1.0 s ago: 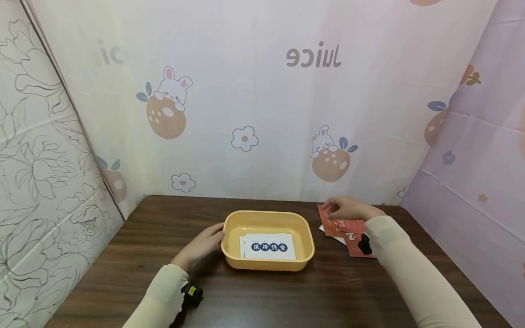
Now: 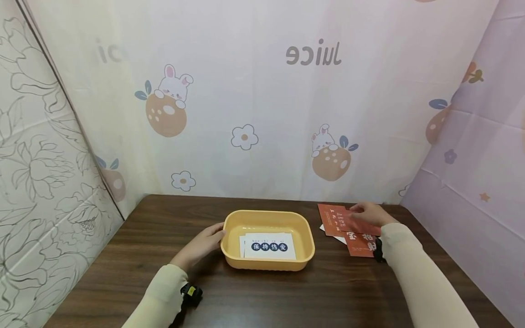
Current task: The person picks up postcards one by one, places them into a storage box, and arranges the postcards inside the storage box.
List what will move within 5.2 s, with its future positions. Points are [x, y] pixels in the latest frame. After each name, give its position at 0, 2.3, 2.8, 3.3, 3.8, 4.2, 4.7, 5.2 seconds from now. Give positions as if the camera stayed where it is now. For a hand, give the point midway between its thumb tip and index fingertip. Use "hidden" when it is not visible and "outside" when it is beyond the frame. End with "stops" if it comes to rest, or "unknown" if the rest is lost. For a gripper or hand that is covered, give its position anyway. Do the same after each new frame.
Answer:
red postcard with small grid pattern: [357, 223] hidden [349, 215] [340, 209] [328, 207] [321, 203] [306, 205] [293, 211]

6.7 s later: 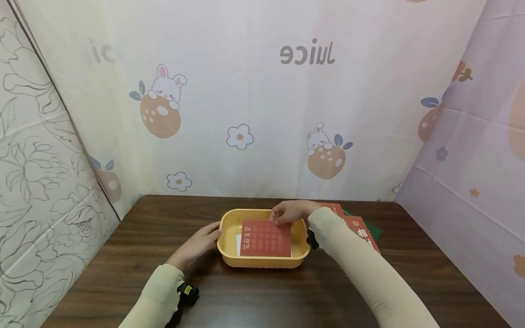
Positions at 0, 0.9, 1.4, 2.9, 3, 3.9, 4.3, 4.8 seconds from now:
right hand: [281, 226] [278, 230] [278, 231] [326, 212] [330, 212] [367, 228] [369, 227] [369, 232]

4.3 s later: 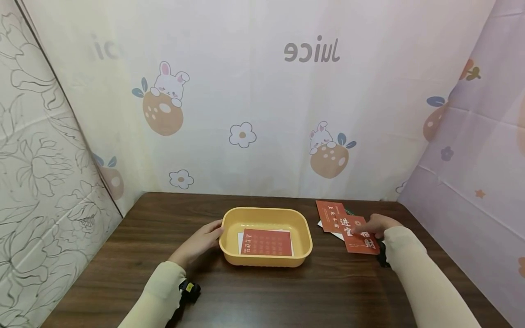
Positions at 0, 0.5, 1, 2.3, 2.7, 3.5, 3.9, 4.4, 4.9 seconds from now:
red postcard with large white characters: [358, 234] [358, 234] [359, 231] [355, 222] [349, 219] [325, 207] [304, 204] [281, 215] [272, 222]
right hand: [372, 226] [372, 231] [370, 233] [369, 207] [363, 203] [335, 192] [311, 188] [285, 198] [277, 208]

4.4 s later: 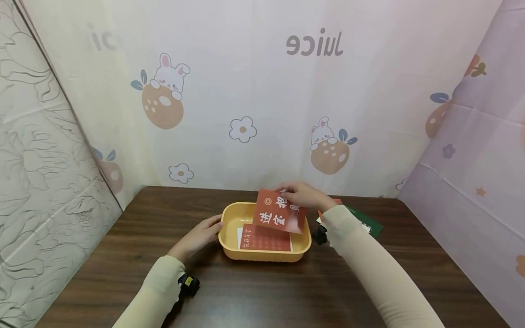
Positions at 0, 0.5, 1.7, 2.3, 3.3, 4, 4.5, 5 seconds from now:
red postcard with large white characters: [281, 211] [272, 219] [268, 233] stops
right hand: [285, 194] [277, 204] [272, 222] [270, 222] [304, 199] [329, 202] [343, 210] [348, 217]

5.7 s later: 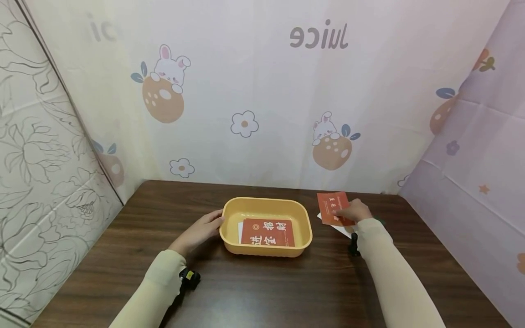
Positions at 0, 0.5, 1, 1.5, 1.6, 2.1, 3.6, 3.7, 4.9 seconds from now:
orange-red postcard with a line of white calligraphy: [336, 209] [335, 206] [336, 202] [335, 197] [334, 196] [331, 190] [290, 196] [287, 198] [267, 222]
right hand: [350, 213] [355, 207] [361, 200] [360, 193] [359, 191] [355, 181] [305, 181] [302, 183] [277, 207]

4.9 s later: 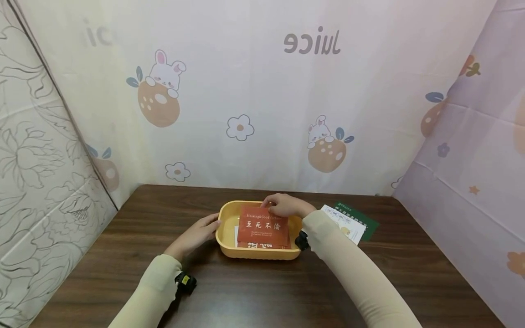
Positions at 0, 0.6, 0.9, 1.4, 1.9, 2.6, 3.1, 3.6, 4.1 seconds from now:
right hand: [273, 209] [270, 219] [271, 219] [274, 217] [298, 201] [335, 207] [348, 213] [352, 220] [352, 221]

